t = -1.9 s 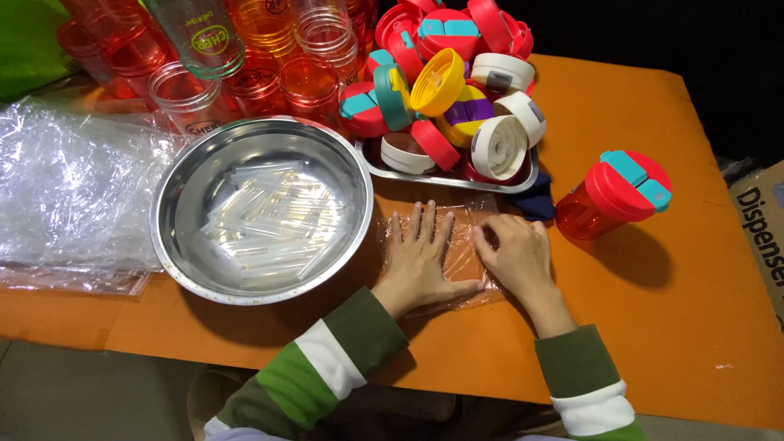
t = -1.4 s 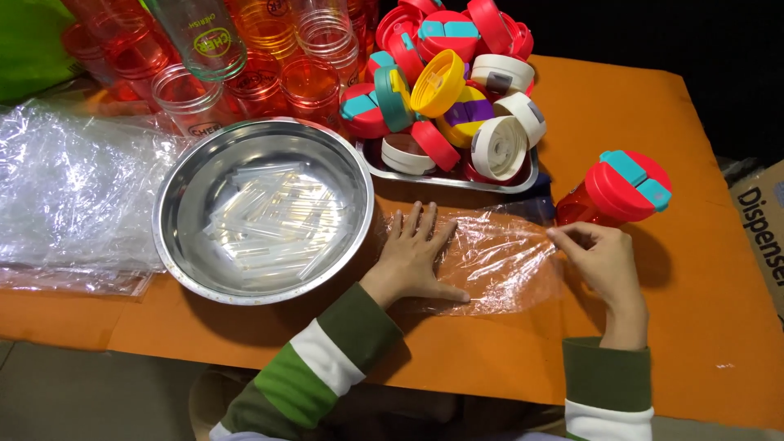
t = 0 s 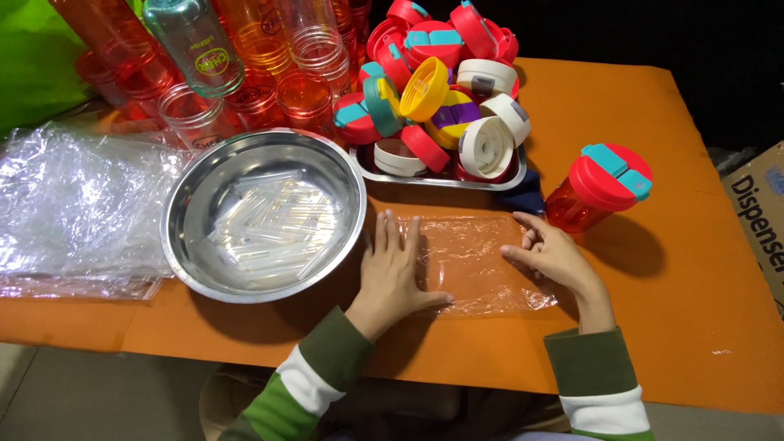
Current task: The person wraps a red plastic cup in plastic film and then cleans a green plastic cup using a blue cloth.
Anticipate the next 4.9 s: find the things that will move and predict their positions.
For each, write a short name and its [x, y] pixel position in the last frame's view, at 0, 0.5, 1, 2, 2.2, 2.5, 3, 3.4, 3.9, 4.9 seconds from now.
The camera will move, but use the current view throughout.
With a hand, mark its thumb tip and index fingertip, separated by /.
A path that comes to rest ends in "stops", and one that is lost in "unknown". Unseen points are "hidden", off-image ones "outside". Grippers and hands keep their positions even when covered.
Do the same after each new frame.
red plastic cup with red and teal lid: [595, 190] [595, 190] [586, 189] [554, 218] [527, 226] [543, 224] [553, 218] [545, 226] [527, 229] [558, 206]
clear plastic film bag: [468, 265] [458, 258] [437, 248] [437, 248] [428, 250] [428, 248] [432, 240] [432, 234] [433, 228] [465, 160]
left hand: [452, 309]/[413, 218] [490, 248]/[478, 211] [485, 252]/[471, 209] [493, 255]/[485, 232] [489, 259]/[480, 241] [482, 245]/[478, 241] [480, 219]/[477, 218] [478, 218]/[478, 213] [497, 232]/[492, 215] [524, 295]/[509, 290]
right hand: [504, 253]/[515, 219] [508, 232]/[505, 208] [588, 158]/[609, 149] [610, 180]/[572, 175] [565, 184]/[536, 190] [587, 181]/[558, 182] [603, 184]/[578, 178] [598, 200]/[557, 192] [566, 219]/[546, 193] [623, 200]/[585, 179]

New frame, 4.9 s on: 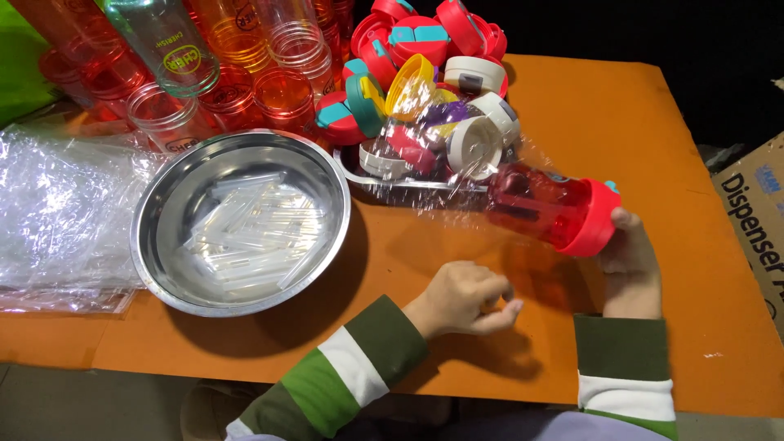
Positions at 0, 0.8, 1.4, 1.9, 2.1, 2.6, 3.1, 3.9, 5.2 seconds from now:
red plastic cup with red and teal lid: [552, 209] [488, 209] [472, 197] [478, 185] [478, 186] [474, 187] [475, 185] [471, 191] [459, 196]
clear plastic film bag: [456, 165] [410, 178] [400, 166] [413, 148] [415, 147] [414, 146] [415, 150] [415, 151] [407, 152]
left hand: [519, 306]/[503, 301] [469, 219]/[448, 193] [475, 213]/[449, 188] [480, 220]/[444, 193] [477, 222]/[449, 201] [461, 233]/[435, 204] [476, 242]/[452, 212] [471, 208]/[462, 192] [464, 206]/[454, 190]
right hand: [619, 205]/[579, 182] [545, 208]/[537, 169] [526, 196]/[508, 175] [533, 192]/[519, 178] [530, 195]/[519, 182] [526, 193]/[512, 185] [521, 197]/[521, 173] [521, 207]/[518, 177] [476, 245]/[511, 179]

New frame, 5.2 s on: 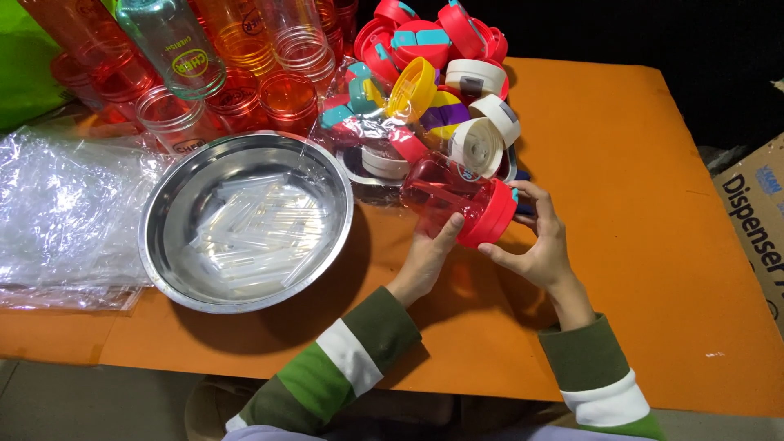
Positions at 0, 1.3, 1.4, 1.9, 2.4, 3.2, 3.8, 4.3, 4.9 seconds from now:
red plastic cup with red and teal lid: [461, 201] [469, 202] [469, 200] [476, 184] [492, 172] [471, 190] [446, 204] [441, 202] [458, 203]
clear plastic film bag: [408, 157] [418, 153] [419, 152] [440, 136] [456, 128] [426, 148] [408, 186] [409, 188] [426, 180]
left hand: [465, 211]/[456, 194] [482, 228]/[467, 200] [484, 229]/[469, 199] [480, 222]/[474, 209] [487, 235]/[474, 229] [460, 207]/[453, 188] [468, 217]/[455, 205] [475, 223]/[453, 205] [493, 234]/[471, 205]
right hand: [477, 250]/[513, 184] [479, 256]/[511, 181] [480, 252]/[514, 181] [488, 237]/[528, 176] [504, 224]/[545, 172] [494, 240]/[527, 180] [484, 238]/[503, 190] [477, 244]/[494, 188] [478, 251]/[496, 187]

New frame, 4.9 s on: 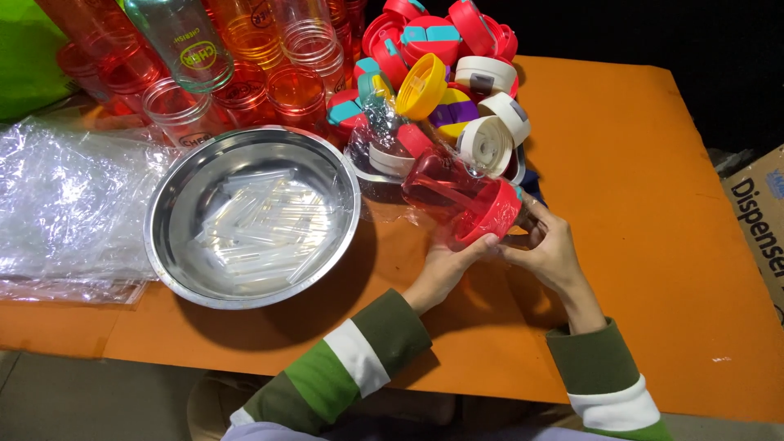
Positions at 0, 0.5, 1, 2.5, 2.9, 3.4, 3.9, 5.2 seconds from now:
red plastic cup with red and teal lid: [464, 201] [465, 212] [459, 208] [464, 195] [465, 192] [430, 184] [427, 181] [491, 228]
clear plastic film bag: [432, 178] [439, 199] [441, 197] [477, 205] [483, 206] [464, 197] [466, 195] [517, 203]
left hand: [500, 233]/[477, 204] [509, 251]/[491, 223] [510, 239]/[494, 221] [499, 239]/[482, 203] [470, 211]/[451, 189] [433, 199]/[430, 186] [419, 198]/[442, 188] [485, 276]/[467, 172]
right hand: [483, 249]/[503, 185] [490, 266]/[497, 188] [485, 259]/[498, 184] [474, 244]/[510, 168] [469, 251]/[507, 172] [574, 212]/[596, 185] [447, 260]/[494, 187] [496, 259]/[518, 184]

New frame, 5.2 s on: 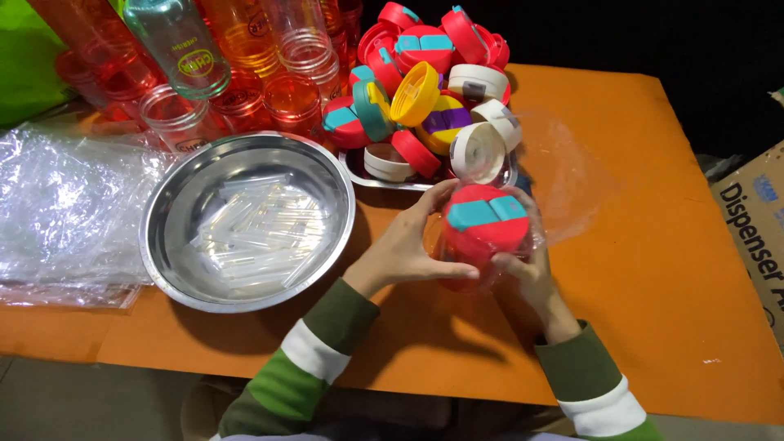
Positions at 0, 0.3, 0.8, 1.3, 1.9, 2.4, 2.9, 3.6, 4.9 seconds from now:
red plastic cup with red and teal lid: [483, 233] [468, 233] [443, 215] [450, 204] [447, 206] [442, 218] [469, 238] [458, 231] [460, 213]
clear plastic film bag: [508, 208] [493, 211] [439, 184] [444, 174] [439, 176] [437, 188] [486, 208] [479, 207] [473, 199]
left hand: [477, 280]/[459, 178] [470, 275]/[452, 189] [447, 233]/[413, 174] [446, 219]/[436, 186] [440, 225]/[421, 185] [430, 214]/[432, 186] [476, 269]/[447, 204] [483, 269]/[437, 196] [426, 200]/[428, 197]
right hand: [488, 263]/[509, 190] [481, 268]/[496, 198] [438, 285]/[448, 217] [450, 262]/[459, 214] [433, 265]/[464, 199] [457, 274]/[459, 208] [480, 245]/[481, 216] [491, 245]/[494, 198] [517, 198]/[516, 190]

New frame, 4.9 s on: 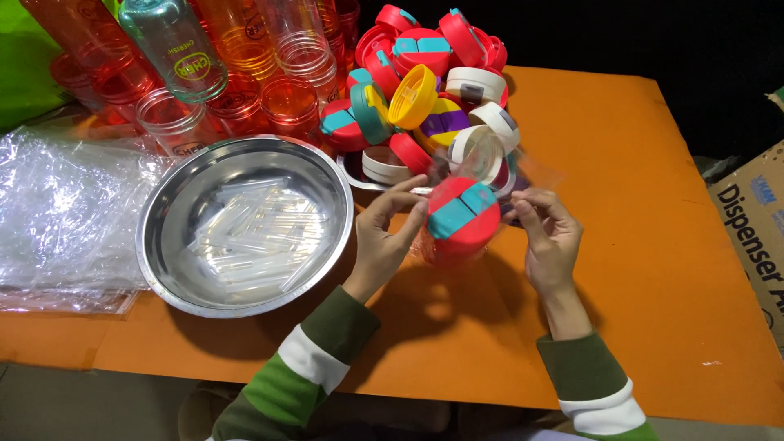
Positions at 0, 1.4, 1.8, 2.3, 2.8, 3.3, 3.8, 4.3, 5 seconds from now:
clear plastic film bag: [474, 203] [466, 218] [468, 220] [466, 218] [465, 219] [466, 219] [465, 220] [466, 221] [460, 211]
left hand: [427, 205]/[429, 202] [423, 201]/[426, 192] [420, 204]/[429, 200] [414, 203]/[433, 206] [416, 214]/[426, 209] [418, 219]/[412, 200] [427, 237]/[410, 194] [418, 247]/[411, 191] [420, 221]/[420, 217]
right hand: [518, 202]/[517, 194] [523, 202]/[521, 190] [528, 203]/[525, 188] [528, 209]/[525, 205] [532, 222]/[530, 223] [532, 222]/[529, 227] [528, 237]/[526, 222] [522, 247]/[522, 191] [515, 229]/[515, 194]

